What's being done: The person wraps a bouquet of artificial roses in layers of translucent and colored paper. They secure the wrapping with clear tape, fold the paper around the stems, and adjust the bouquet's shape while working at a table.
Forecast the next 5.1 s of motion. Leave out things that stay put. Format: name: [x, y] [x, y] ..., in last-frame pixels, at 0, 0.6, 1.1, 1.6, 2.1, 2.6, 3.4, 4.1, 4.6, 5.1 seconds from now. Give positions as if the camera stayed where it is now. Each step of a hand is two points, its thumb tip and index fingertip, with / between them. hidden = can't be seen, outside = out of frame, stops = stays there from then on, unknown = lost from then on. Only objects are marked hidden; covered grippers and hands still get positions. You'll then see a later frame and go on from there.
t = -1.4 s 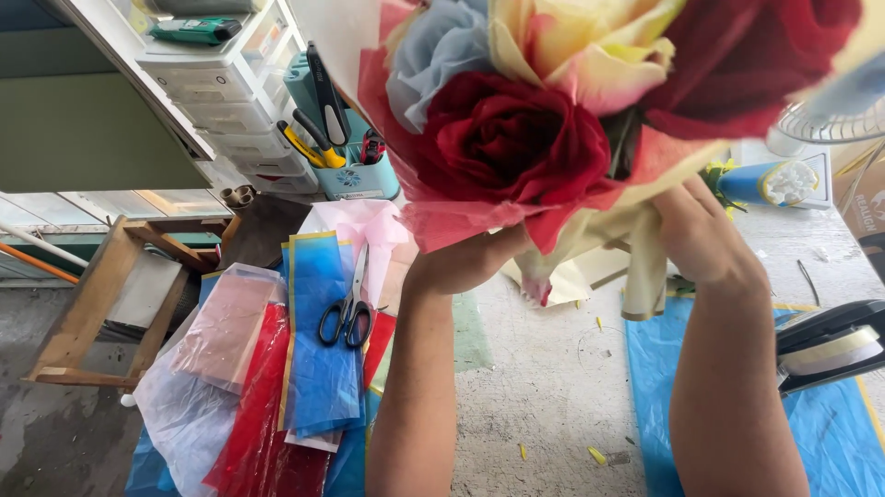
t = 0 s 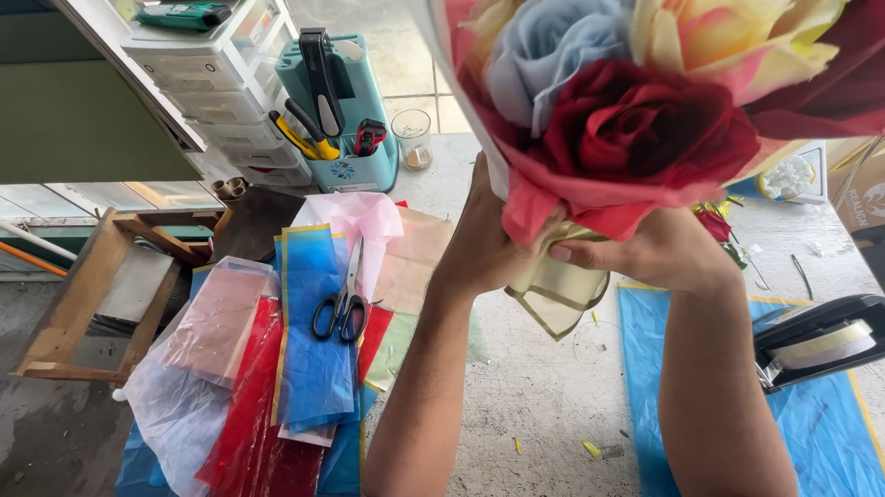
paper-wrapped bouquet of artificial roses: [629, 124] [617, 123] [614, 131] [613, 129] [615, 126] [657, 141] [680, 140] [707, 112] [711, 107] [696, 112]
left hand: [572, 212]/[546, 150] [596, 232]/[430, 95] [584, 215]/[444, 96] [583, 215]/[444, 98] [565, 214]/[551, 181] [567, 267]/[495, 119] [541, 219]/[527, 137] [557, 199]/[555, 183] [616, 246]/[587, 213] [597, 196]/[581, 178]
right hand: [561, 260]/[558, 190] [542, 274]/[530, 212] [556, 289]/[545, 237] [560, 253]/[554, 188] [572, 244]/[590, 149] [579, 232]/[575, 193] [606, 215]/[607, 153] [630, 172]/[641, 117] [631, 161]/[655, 107] [612, 184]/[618, 141]

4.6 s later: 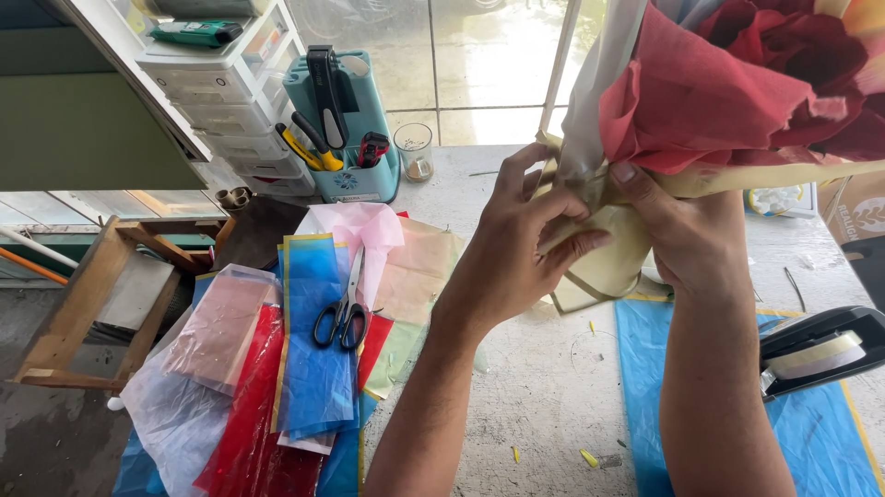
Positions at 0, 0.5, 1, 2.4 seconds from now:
paper-wrapped bouquet of artificial roses: [698, 117] [684, 123] [673, 123] [617, 139]
left hand: [610, 250]/[582, 219] [591, 202]/[575, 184] [570, 191]/[522, 145] [537, 214]/[517, 155]
right hand: [624, 169]/[646, 117] [605, 191]/[611, 150] [587, 206]/[594, 173] [586, 228]/[584, 184]

